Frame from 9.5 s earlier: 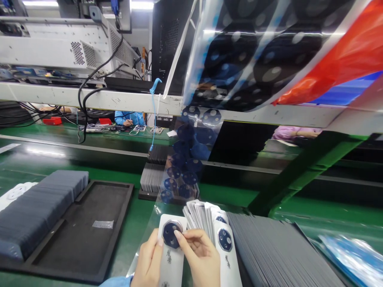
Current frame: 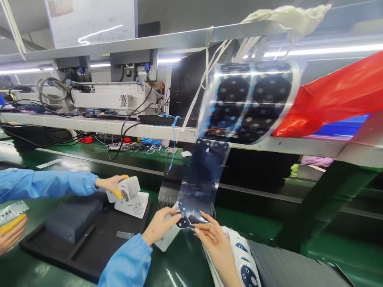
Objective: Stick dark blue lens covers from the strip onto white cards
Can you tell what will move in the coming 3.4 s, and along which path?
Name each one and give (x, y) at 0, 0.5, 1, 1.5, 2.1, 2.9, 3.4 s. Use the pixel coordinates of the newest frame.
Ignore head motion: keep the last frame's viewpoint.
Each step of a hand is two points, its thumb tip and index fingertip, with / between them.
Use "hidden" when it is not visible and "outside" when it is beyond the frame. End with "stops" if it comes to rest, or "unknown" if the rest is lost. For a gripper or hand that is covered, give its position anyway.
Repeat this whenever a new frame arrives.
white phone-back card: (168, 231) (175, 236) (178, 237) (158, 204) (183, 236) (194, 244) (193, 244)
dark blue round lens cover: (184, 221) (188, 215) (183, 213) (181, 227) (194, 225) (194, 222) (192, 222)
left hand: (177, 213)/(178, 214) (183, 212)/(182, 218) (184, 211)/(184, 220) (159, 193)/(160, 194) (177, 215)/(169, 203) (185, 227)/(178, 214) (184, 227)/(177, 216)
right hand: (198, 227)/(201, 215) (189, 219)/(188, 210) (190, 219)/(184, 215) (182, 226)/(186, 230) (195, 223)/(198, 228) (195, 222)/(199, 228) (192, 224)/(196, 231)

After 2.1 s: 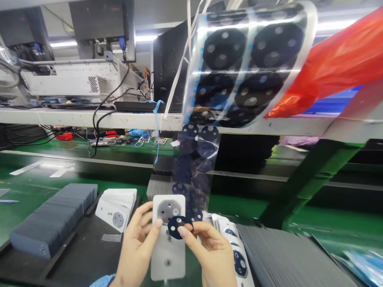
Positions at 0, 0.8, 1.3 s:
white phone-back card: (168, 242) (180, 250) (179, 250)
left hand: (160, 219)/(152, 204) (169, 232)/(163, 215) (169, 231)/(162, 218)

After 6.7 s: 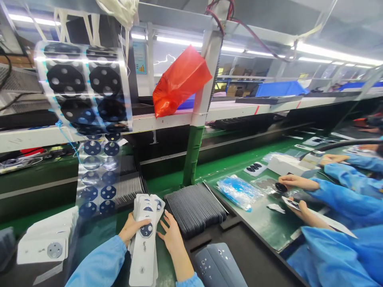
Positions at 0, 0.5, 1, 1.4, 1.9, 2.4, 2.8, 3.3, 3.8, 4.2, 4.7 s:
white phone-back card: (144, 249) (145, 253) (142, 244) (137, 241) hidden hidden hidden hidden hidden hidden hidden
stack of white cards: (145, 235) (144, 234) (144, 226) (145, 220) (146, 222) (150, 222) (150, 226) (154, 249) (154, 258) (148, 263) (146, 267)
left hand: (150, 218)/(141, 212) (154, 223)/(140, 211) (152, 222)/(142, 208) (146, 223)/(142, 210) (146, 228)/(142, 213) (150, 230)/(145, 213) (148, 236)/(144, 214) (146, 271)/(144, 232) outside/(143, 241) outside/(141, 239) outside/(141, 244)
right hand: (167, 212)/(164, 212) (159, 212)/(157, 208) (158, 211)/(157, 207) (159, 210)/(158, 206) (151, 197)/(158, 195) (151, 188)/(155, 185) (151, 194)/(154, 196) (154, 219)/(156, 222) (159, 223)/(153, 224) (149, 233)/(146, 227) (149, 242)/(147, 227)

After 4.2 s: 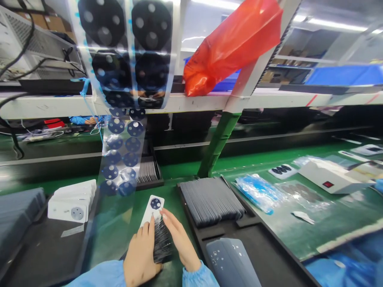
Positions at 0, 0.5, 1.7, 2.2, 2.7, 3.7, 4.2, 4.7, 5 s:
stack of white cards: (159, 241) (157, 244) (148, 239) (147, 244) (140, 245) (153, 270) (179, 255) (187, 257) (180, 256)
left hand: (155, 262)/(152, 218) (157, 267)/(153, 223) (152, 265)/(144, 214) (150, 270)/(145, 218) (136, 271)/(135, 228) outside/(151, 251) (179, 274)/(175, 234) (186, 275)/(182, 230) (177, 274)/(170, 227)
right hand: (164, 216)/(159, 209) (162, 223)/(159, 208) (154, 231)/(159, 211) (153, 259)/(137, 213) (155, 263)/(140, 223) outside/(154, 245) (195, 285)/(177, 228) outside/(182, 228) (195, 281)/(178, 231)

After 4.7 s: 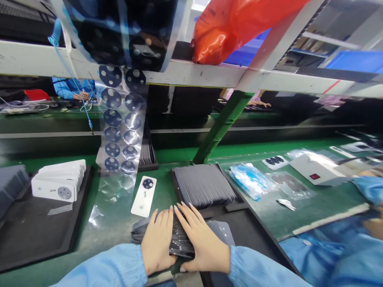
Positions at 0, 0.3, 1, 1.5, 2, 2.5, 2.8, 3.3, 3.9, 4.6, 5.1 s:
stack of white cards: (175, 236) (169, 235) (162, 236) (163, 235) (163, 237) (161, 238) (158, 232) (159, 233) (162, 243) (165, 239) (165, 240)
left hand: (173, 252)/(173, 212) (165, 251)/(162, 209) (151, 246)/(132, 221) (147, 250)/(132, 222) (151, 241)/(138, 215) (152, 244)/(137, 216) (149, 239)/(134, 213) (149, 233)/(137, 208) (141, 245)/(133, 221) (146, 245)/(138, 217) (139, 246)/(135, 220)
right hand: (188, 268)/(173, 210) (182, 257)/(169, 213) (183, 261)/(168, 213) (180, 264)/(166, 214) (191, 270)/(166, 214) (187, 255)/(165, 213) (183, 250)/(161, 205) (189, 256)/(162, 206) (191, 261)/(164, 217) (192, 267)/(166, 212) (192, 266)/(168, 213)

